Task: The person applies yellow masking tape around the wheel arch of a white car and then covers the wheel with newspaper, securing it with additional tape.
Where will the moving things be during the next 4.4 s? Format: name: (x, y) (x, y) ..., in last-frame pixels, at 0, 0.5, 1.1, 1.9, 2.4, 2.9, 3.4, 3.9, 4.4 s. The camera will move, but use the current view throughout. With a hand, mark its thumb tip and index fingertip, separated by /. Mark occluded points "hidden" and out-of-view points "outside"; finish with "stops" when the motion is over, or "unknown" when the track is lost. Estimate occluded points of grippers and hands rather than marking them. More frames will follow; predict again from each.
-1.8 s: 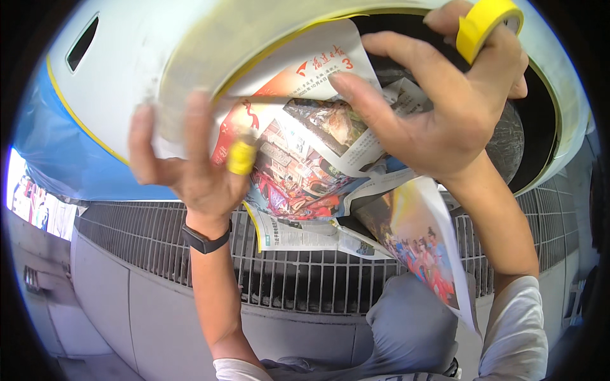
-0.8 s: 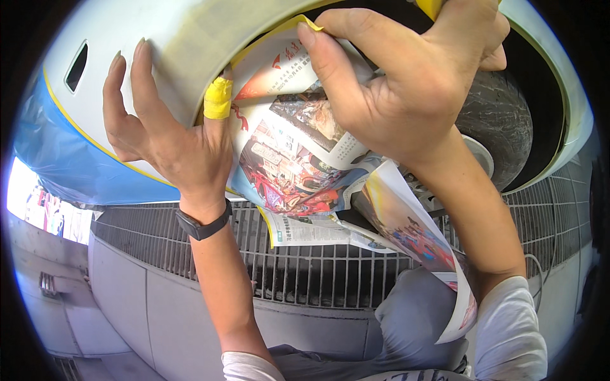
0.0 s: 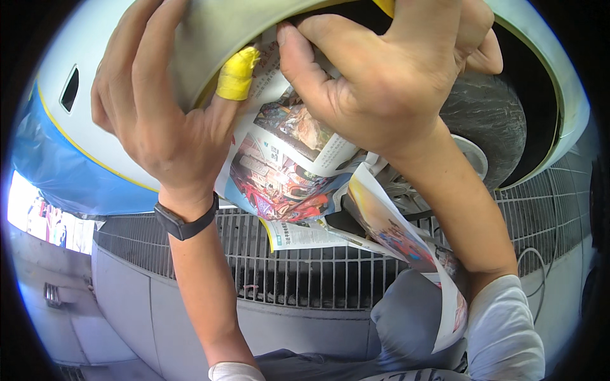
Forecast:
yellow masking tape roll: (384, 6) (487, 57) (437, 114) (221, 196) (226, 197) (234, 196) (237, 199) (236, 202) (239, 197)
newspaper sheet: (305, 162) (269, 193) (346, 179) (290, 223) (297, 218) (303, 216) (307, 214) stops
left hand: (254, 41)/outside (235, 164)/(175, 148) (379, 227)/(359, 208) (282, 211)/(272, 209) (276, 208)/(271, 206) (273, 204)/(266, 200) (272, 200)/(266, 196) stops
right hand: (332, 30)/(351, 22) (380, 89)/(365, 64) (464, 166)/(401, 149) (250, 211)/(237, 207) (253, 207)/(244, 203) (255, 203)/(248, 201) (258, 203)/(246, 201) (256, 206)/(245, 201) (262, 207)/(252, 199)

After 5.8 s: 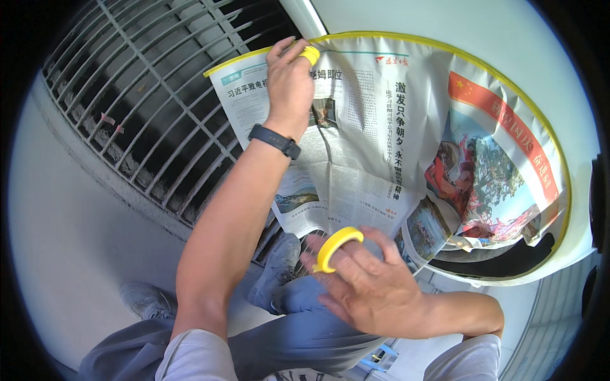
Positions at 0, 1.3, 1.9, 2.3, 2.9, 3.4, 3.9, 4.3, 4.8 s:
yellow masking tape roll: (339, 250) (327, 271) (330, 259) (333, 205) (320, 194) (320, 191) (325, 201) (338, 242) (349, 293)
newspaper sheet: (405, 152) (404, 158) (399, 149) (408, 159) (416, 152) (410, 150) (412, 163) (411, 172) (358, 174)
left hand: (304, 55)/(308, 39) (326, 71)/(303, 37) (271, 109)/(253, 89) (293, 88)/(288, 66) (304, 53)/(318, 60) (316, 60)/(324, 67) (272, 110)/(266, 103) (302, 195)/(290, 174) (305, 212)/(306, 190)
right hand: (330, 302)/(310, 265) (322, 321)/(304, 287) (331, 307)/(313, 277) (319, 231)/(314, 207) (302, 212)/(302, 187) (300, 214)/(301, 187) (304, 223)/(306, 196) (315, 261)/(323, 241) (354, 291)/(345, 283)

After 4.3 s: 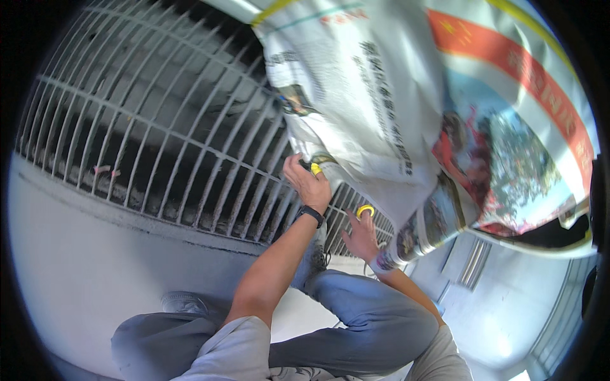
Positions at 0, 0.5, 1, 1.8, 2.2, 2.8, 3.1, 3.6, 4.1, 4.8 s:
yellow masking tape roll: (365, 211) (382, 263) (476, 276) (402, 216) (413, 197) hidden hidden hidden hidden hidden
newspaper sheet: (429, 129) (375, 136) (383, 152) (459, 182) (466, 204) (462, 185) (459, 178) (458, 163) (461, 170) (460, 161)
left hand: (317, 172)/(299, 154) (325, 186)/(322, 164) (316, 190)/(327, 174) (424, 183)/(441, 175) (416, 207)/(426, 200) (427, 179)/(433, 178) (423, 174)/(430, 174) (418, 165)/(449, 154) (421, 171)/(444, 164) (396, 204)/(412, 201)
right hand: (344, 234)/(350, 212) (387, 261)/(378, 252) (452, 271)/(463, 272) (389, 230)/(392, 226) (398, 212)/(398, 208) (417, 195)/(414, 189) (422, 189)/(414, 182) (421, 186)/(413, 179) (405, 190)/(401, 184) (379, 209)/(397, 189)

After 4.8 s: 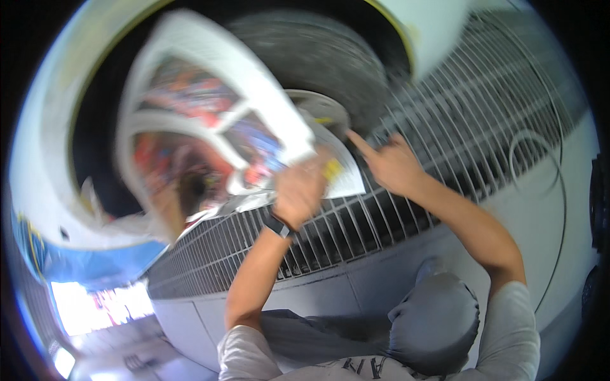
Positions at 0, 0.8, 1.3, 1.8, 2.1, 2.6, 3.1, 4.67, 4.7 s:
yellow masking tape roll: hidden (274, 26) hidden hidden hidden (88, 133) (60, 125) (54, 86) (57, 64)
newspaper sheet: (219, 143) (160, 238) (115, 189) (123, 182) (115, 190) (116, 194) (103, 213) (116, 181) (115, 178)
left hand: (314, 173)/(321, 149) (150, 294)/(145, 284) (92, 242)/(85, 238) (129, 198)/(103, 175) (121, 172)/(89, 158) (91, 199)/(60, 200) (83, 201)/(78, 198) (108, 150)/(63, 178) (108, 149)/(63, 178)
right hand: (376, 160)/(351, 133) (302, 126)/(255, 127) (122, 32)/outside outside unknown

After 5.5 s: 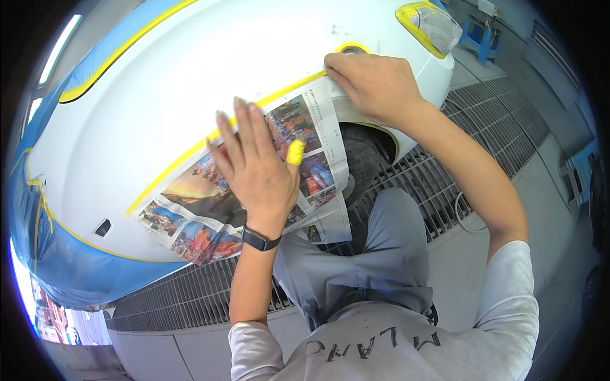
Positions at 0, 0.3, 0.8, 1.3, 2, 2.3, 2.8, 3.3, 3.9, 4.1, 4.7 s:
yellow masking tape roll: (352, 52) (354, 55) (360, 111) (362, 185) (236, 159) (238, 159) (239, 143) hidden hidden hidden hidden
newspaper sheet: (253, 176) (250, 177) (249, 200) (255, 213) (232, 241) (230, 232) (249, 218) stops
left hand: (298, 139)/(253, 103) (336, 125)/(321, 76) (264, 169)/(274, 155) (235, 205)/(244, 181) (208, 231)/(201, 207) (157, 237)/(142, 221) (191, 224)/(184, 219) (181, 214)/(174, 207) (175, 212)/(170, 214) (172, 215)/(169, 226) (173, 206)/(153, 217)
right hand: (334, 77)/(334, 67) (339, 80)/(334, 67) (384, 83)/(380, 79) (334, 219)/(320, 217) (237, 214)/(207, 193) (244, 204)/(245, 192) (238, 185)/(255, 173) (241, 170)/(246, 165) (236, 169)/(234, 159) (231, 166)/(230, 156) (232, 169)/(234, 161)

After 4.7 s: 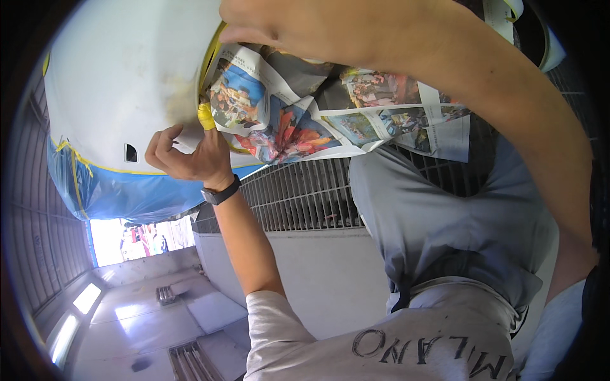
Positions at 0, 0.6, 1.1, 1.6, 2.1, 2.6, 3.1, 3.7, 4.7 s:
newspaper sheet: (329, 107) (330, 105) (336, 106) (361, 78) (382, 59) (417, 43) (446, 39) (462, 41) (458, 43)
left hand: (209, 105)/(176, 127) (207, 86)/(119, 90) (217, 59)/(148, 40) (225, 44)/(149, 26) outside unknown
right hand: (253, 14)/(258, 3) (256, 20)/(270, 8) (263, 15)/outside outside outside unknown

